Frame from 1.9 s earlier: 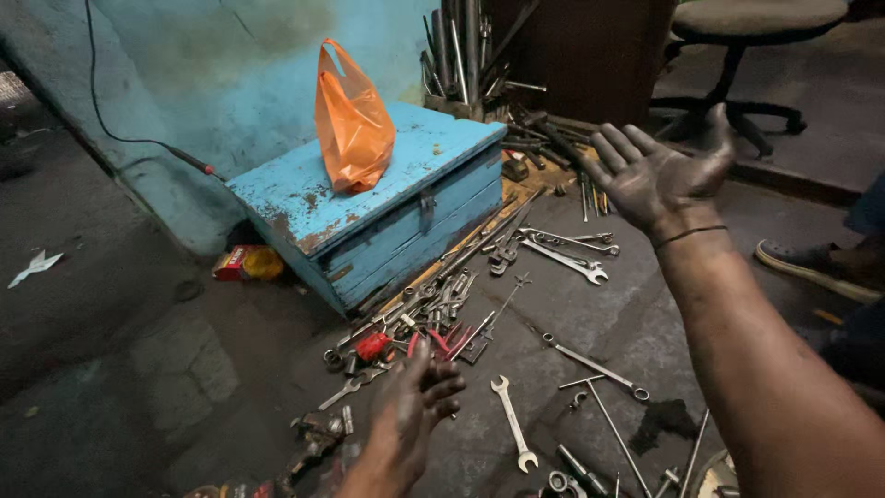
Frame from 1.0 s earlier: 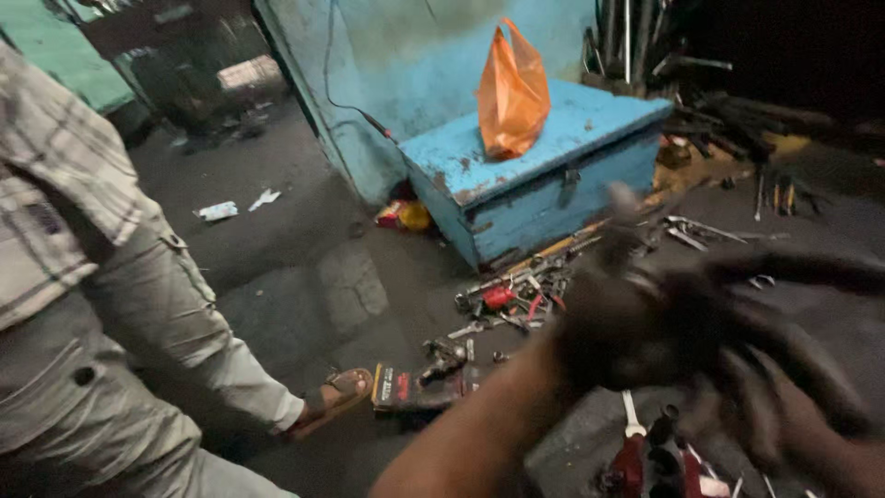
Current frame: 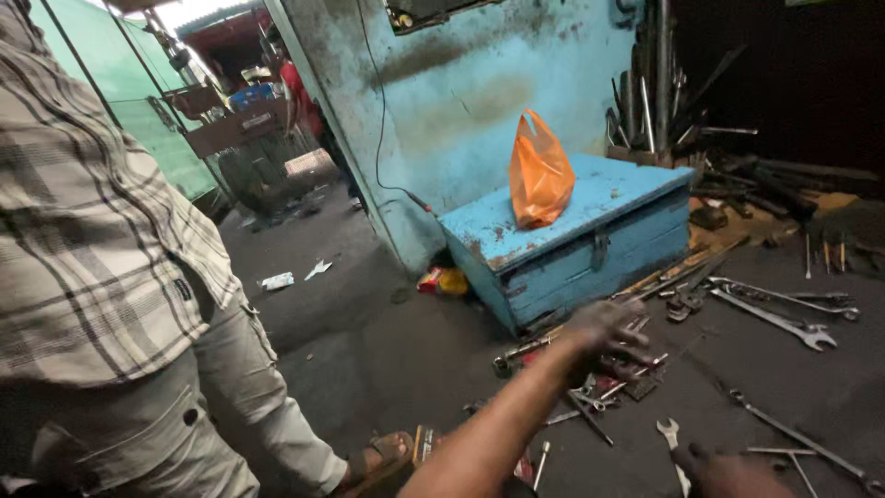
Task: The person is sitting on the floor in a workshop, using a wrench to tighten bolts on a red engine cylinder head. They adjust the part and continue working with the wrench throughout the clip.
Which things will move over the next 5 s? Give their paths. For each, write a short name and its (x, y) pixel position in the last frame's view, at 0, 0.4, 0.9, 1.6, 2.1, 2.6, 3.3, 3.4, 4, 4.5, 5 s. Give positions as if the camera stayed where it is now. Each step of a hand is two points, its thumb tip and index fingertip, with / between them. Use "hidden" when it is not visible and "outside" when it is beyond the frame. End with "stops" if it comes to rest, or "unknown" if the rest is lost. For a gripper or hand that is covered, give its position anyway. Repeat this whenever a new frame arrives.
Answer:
left hand: (641, 299)/(642, 310) (734, 446)/(708, 410) (703, 389)/(676, 362) (636, 344)/(584, 278) (573, 324)/(518, 261) outside/(681, 453) outside/(702, 450) outside/(703, 446) (701, 477)/(694, 420) stops
right hand: (681, 489)/(662, 449) (727, 492)/(732, 490) outside/(718, 478) (737, 450)/(764, 426) (739, 474)/(746, 450) outside outside outside outside outside outside/(719, 494)

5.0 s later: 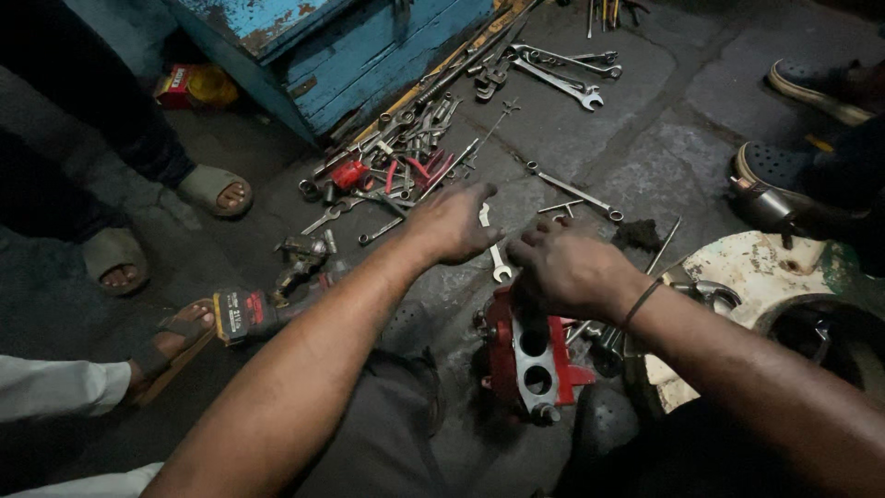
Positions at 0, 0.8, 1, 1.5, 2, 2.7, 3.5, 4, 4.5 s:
left hand: (501, 237)/(490, 189) (501, 235)/(490, 186) (501, 230)/(491, 185) (504, 229)/(493, 183) (504, 218)/(493, 178) stops
right hand: (506, 277)/(514, 249) (506, 273)/(511, 247) (508, 268)/(519, 243) (522, 269)/(534, 253) (510, 270)/(507, 225) (522, 262)/(529, 234) (519, 283)/(518, 244) (516, 268)/(519, 239) (502, 266)/(506, 229)

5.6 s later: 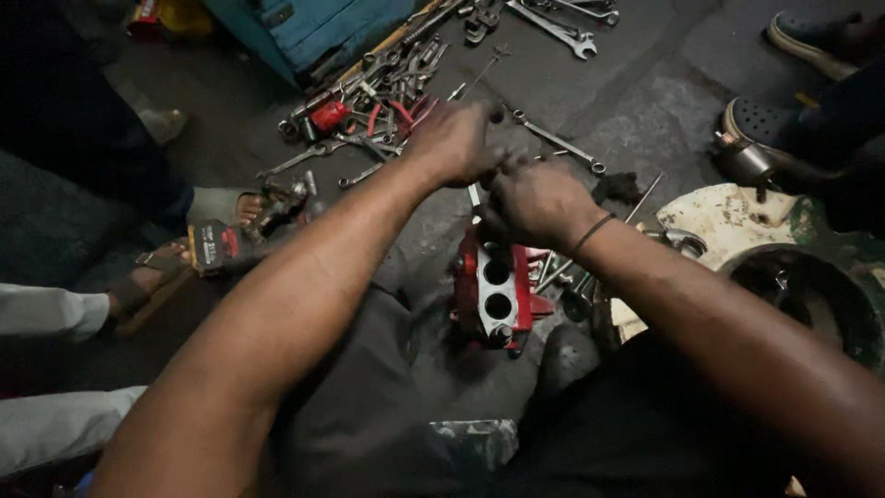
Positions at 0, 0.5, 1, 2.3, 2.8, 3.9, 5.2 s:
left hand: (504, 154)/(497, 114) (500, 147)/(491, 111) (481, 150)/(470, 121) (478, 149)/(466, 121) (446, 73)/outside outside outside
right hand: (491, 212)/(505, 198) (488, 210)/(499, 199) (482, 206)/(506, 191) (506, 209)/(507, 185) (485, 223)/(485, 196) (475, 222)/(470, 181) (465, 199)/(486, 177)

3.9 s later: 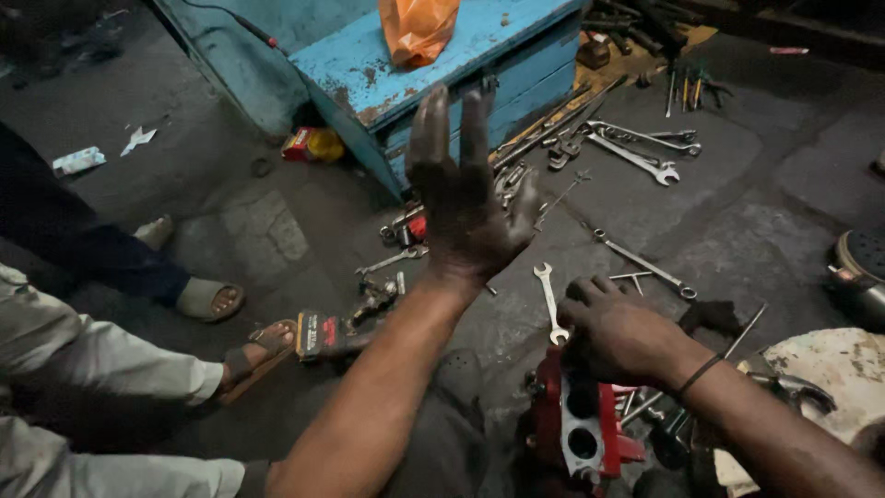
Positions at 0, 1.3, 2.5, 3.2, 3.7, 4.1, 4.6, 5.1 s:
red engine cylinder head: (578, 418) (576, 415) (579, 417) (574, 397) (577, 414) (577, 402) (578, 411) (580, 416)
left hand: (530, 172)/(463, 108) (413, 136)/(269, 57) (518, 191)/(496, 117) (482, 123)/(374, 55) (471, 134)/(407, 64) (421, 130)/(336, 63) (481, 151)/(465, 72) (514, 281)/(503, 262)
right hand: (562, 350)/(558, 308) (554, 327)/(574, 307) (572, 348)/(559, 322) (564, 336)/(566, 299) (568, 351)/(558, 306) (560, 319)/(561, 277) (562, 347)/(560, 317) (567, 337)/(579, 325)

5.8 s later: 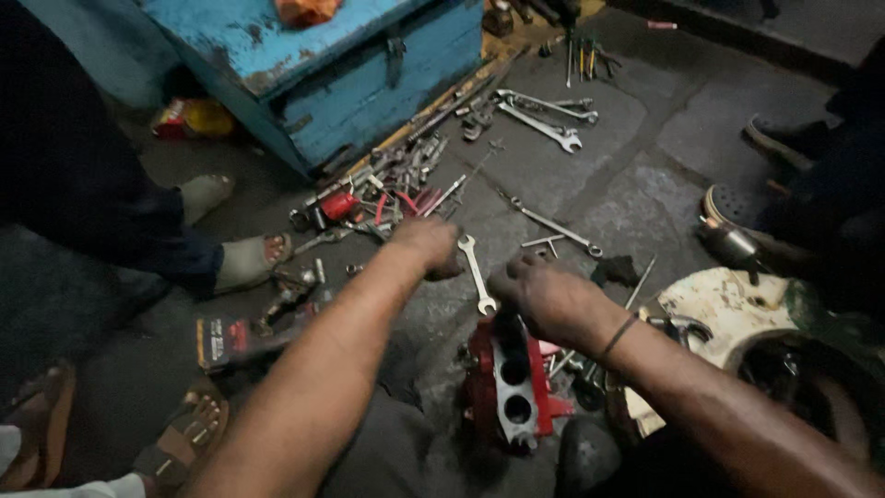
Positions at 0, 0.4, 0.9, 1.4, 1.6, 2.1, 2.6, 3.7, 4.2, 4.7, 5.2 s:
left hand: (455, 273)/(448, 245) (470, 275)/(463, 247) (471, 289)/(471, 262) (477, 290)/(470, 261) (475, 291)/(468, 263) (478, 286)/(468, 259) (475, 289)/(466, 261) (473, 276)/(470, 250) (473, 271)/(478, 247) (488, 246)/(510, 163) (496, 228)/(514, 142)
right hand: (513, 309)/(498, 291) (503, 306)/(510, 281) (508, 297)/(532, 290) (495, 300)/(503, 279) (497, 297)/(503, 282) (486, 301)/(496, 278) (496, 300)/(507, 285) (493, 307)/(491, 277) (493, 299)/(503, 280) (489, 302)/(503, 282) (492, 311)/(502, 283)

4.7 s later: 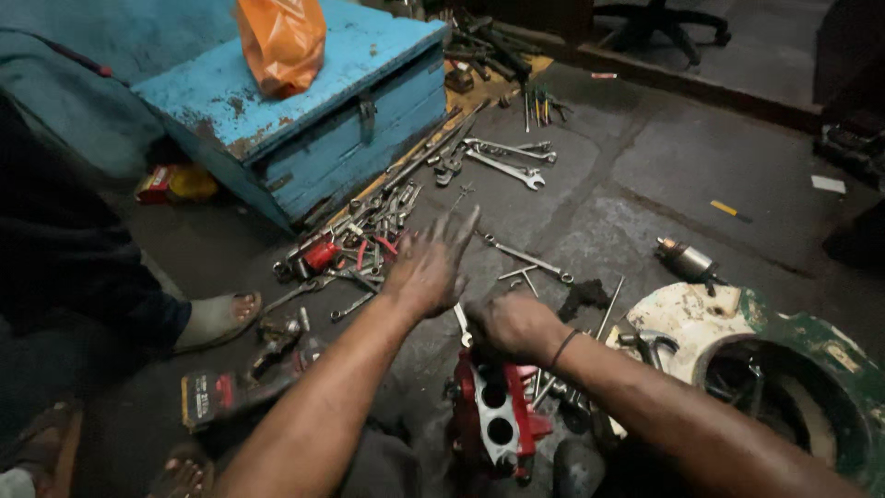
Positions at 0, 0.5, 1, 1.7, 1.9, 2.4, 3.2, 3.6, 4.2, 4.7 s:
left hand: (459, 282)/(471, 206) (465, 265)/(471, 188) (467, 267)/(472, 188) (466, 267)/(470, 190) (465, 269)/(470, 192) (466, 268)/(470, 194) (467, 275)/(471, 196) (464, 274)/(472, 197) (466, 275)/(467, 213) (482, 347)/(472, 316)
right hand: (464, 334)/(477, 314) (467, 342)/(475, 315) (476, 334)/(490, 327) (475, 339)/(480, 320) (474, 336)/(480, 315) (465, 343)/(473, 316) (476, 341)/(477, 307) (475, 340)/(476, 305) (497, 336)/(472, 292) (552, 279)/(545, 264)

